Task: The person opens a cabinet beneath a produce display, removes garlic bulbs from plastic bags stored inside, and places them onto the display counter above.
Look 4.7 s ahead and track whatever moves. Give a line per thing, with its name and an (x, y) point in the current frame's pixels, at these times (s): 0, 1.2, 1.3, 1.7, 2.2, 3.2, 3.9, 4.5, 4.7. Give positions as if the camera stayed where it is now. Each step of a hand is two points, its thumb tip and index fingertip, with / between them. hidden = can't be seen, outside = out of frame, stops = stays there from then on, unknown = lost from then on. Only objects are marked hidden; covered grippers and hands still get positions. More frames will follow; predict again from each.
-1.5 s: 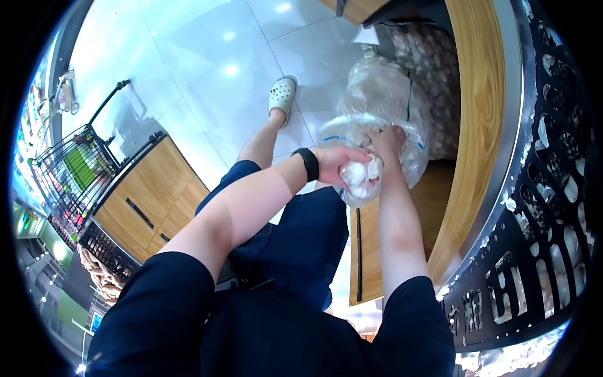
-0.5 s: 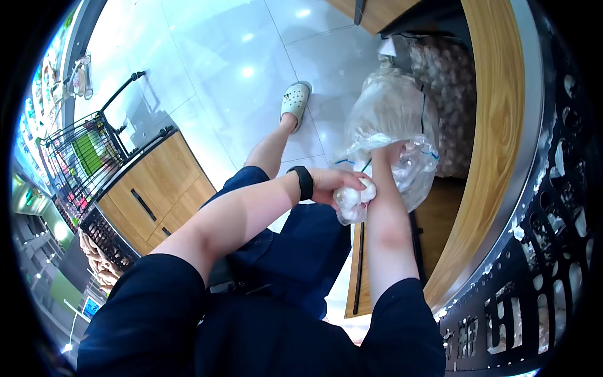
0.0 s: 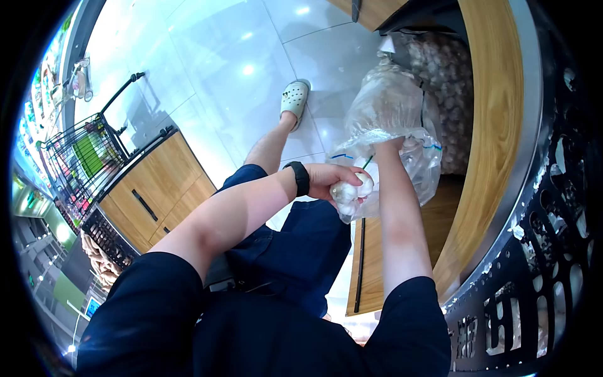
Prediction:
clear plastic bag of garlic: hidden hidden hidden hidden hidden hidden (392, 129) (376, 171) (376, 171)
handful of white garlic bulbs: (351, 193) (341, 194) (341, 194) (339, 194) (338, 190) (337, 171) (325, 173) outside hidden
left hand: (361, 186)/(371, 183) (349, 190)/(365, 187) (350, 188)/(365, 187) (348, 188)/(362, 186) (345, 182)/(359, 180) (341, 155)/(358, 154) (328, 158)/(350, 155) outside/(379, 364) unknown

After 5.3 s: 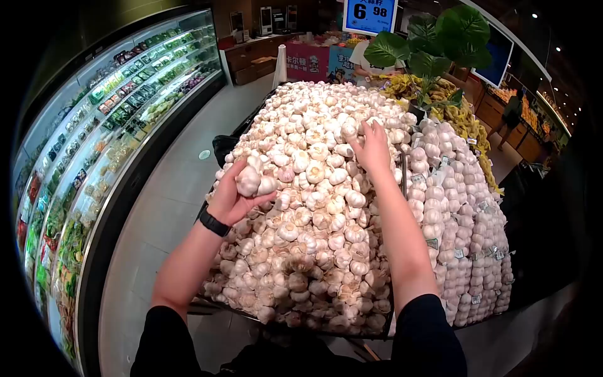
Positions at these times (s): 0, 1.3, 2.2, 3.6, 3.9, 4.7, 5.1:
clear plastic bag of garlic: (268, 338) (268, 338) (254, 323) (248, 320) (254, 319) stops
left hand: (244, 158)/(262, 162) (214, 353)/(217, 345) (224, 326)/(223, 327) (221, 326)/(221, 327) (222, 325)/(222, 326) (224, 326)/(224, 327) (249, 333)/(249, 331)
right hand: (354, 142)/(364, 124) (124, 354)/(124, 353) (264, 314)/(271, 304) (261, 324)/(258, 315) (275, 324)/(269, 315) (281, 321)/(280, 317) (279, 318)/(280, 312)

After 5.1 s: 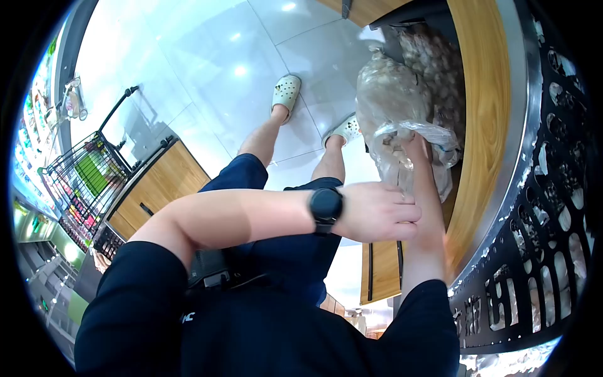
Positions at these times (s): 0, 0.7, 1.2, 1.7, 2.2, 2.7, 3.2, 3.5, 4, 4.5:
clear plastic bag of garlic: (400, 118) (393, 121) (384, 115) (387, 118) (391, 121) (394, 114) (396, 112) (395, 113) (390, 112) (388, 113)
left hand: (398, 212)/(403, 210) (378, 130)/(391, 133) (352, 149)/(356, 148) (353, 156)/(354, 154) (366, 150)/(370, 148) (372, 146)/(375, 143) (370, 145)/(375, 139) (368, 149)/(372, 144) (364, 150)/(367, 147) (363, 153)/(366, 148)
right hand: (402, 140)/(411, 133) (411, 147)/(410, 144) (386, 95)/(393, 94) (390, 115)/(397, 113) (403, 106)/(411, 103) (403, 100)/(411, 96) (399, 106)/(409, 101) (387, 103)/(398, 99) (391, 105)/(403, 100) (388, 96)/(401, 89)

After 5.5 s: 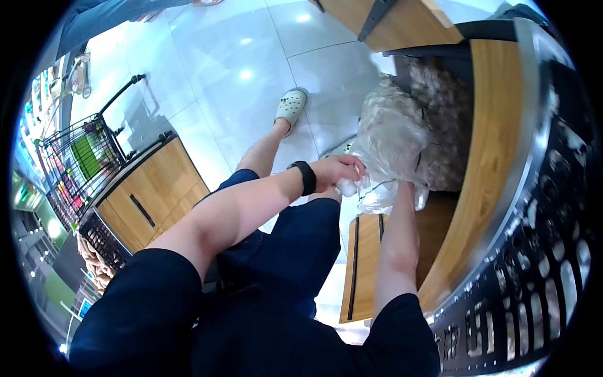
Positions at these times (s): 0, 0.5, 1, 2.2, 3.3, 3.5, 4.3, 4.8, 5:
clear plastic bag of garlic: (391, 143) (390, 171) (390, 171) hidden (398, 152) (399, 148) stops
handful of white garlic bulbs: (348, 186) (338, 344) hidden hidden hidden hidden hidden hidden hidden
left hand: (357, 181)/(363, 176) (363, 332)/(373, 336) unknown
right hand: (391, 146)/(407, 141) (345, 334)/(370, 323) unknown

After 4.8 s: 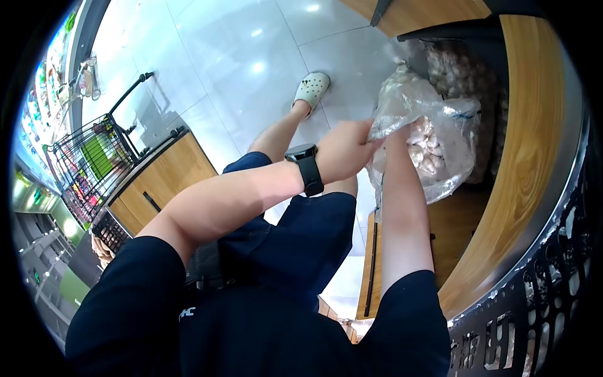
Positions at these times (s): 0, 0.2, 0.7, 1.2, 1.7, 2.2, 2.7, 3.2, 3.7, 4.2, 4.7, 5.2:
clear plastic bag of garlic: (422, 130) (419, 130) (417, 133) (403, 135) (404, 133) (407, 132) (401, 126) (405, 139) (406, 143) (406, 137) stops
handful of white garlic bulbs: hidden hidden hidden (417, 162) (401, 164) (405, 151) (396, 142) (397, 154) (399, 147) (399, 146) (395, 153) (379, 177)
left hand: (373, 141)/(374, 143) (371, 141)/(370, 144) (412, 234)/(432, 228) (426, 139)/(435, 153) (395, 137)/(402, 138) (404, 129)/(410, 130) (372, 142)/(376, 134) (382, 150)/(384, 141) (382, 145)/(384, 135) (380, 143)/(382, 132) (382, 150)/(385, 138) (393, 157)/(400, 174)
right hand: (377, 108)/(391, 102) (381, 111)/(397, 102) (397, 126)/(412, 119) (416, 167)/(429, 154) (417, 133)/(425, 123) (408, 155)/(421, 142) (404, 143)/(417, 132) (395, 163)/(407, 147) (381, 158)/(400, 143) (387, 153)/(396, 143) (387, 145)/(390, 142) (392, 148)/(400, 142)

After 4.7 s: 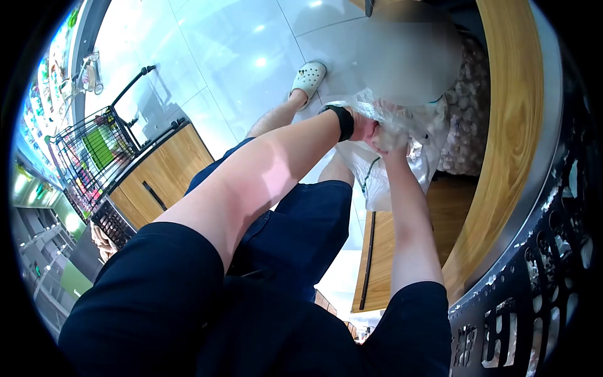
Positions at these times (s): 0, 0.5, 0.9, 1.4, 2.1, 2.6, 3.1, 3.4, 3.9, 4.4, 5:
clear plastic bag of garlic: (400, 123) (402, 120) (402, 119) (399, 141) stops
handful of white garlic bulbs: (388, 138) (367, 156) (362, 164) (336, 209) hidden hidden hidden hidden hidden hidden hidden
left hand: (374, 135)/(378, 123) (380, 135)/(388, 154) (375, 142)/(385, 161) (361, 167)/(384, 198) unknown
right hand: (382, 132)/(385, 130) (387, 135)/(395, 129) (388, 138)/(394, 131) (370, 196)/(405, 182) unknown

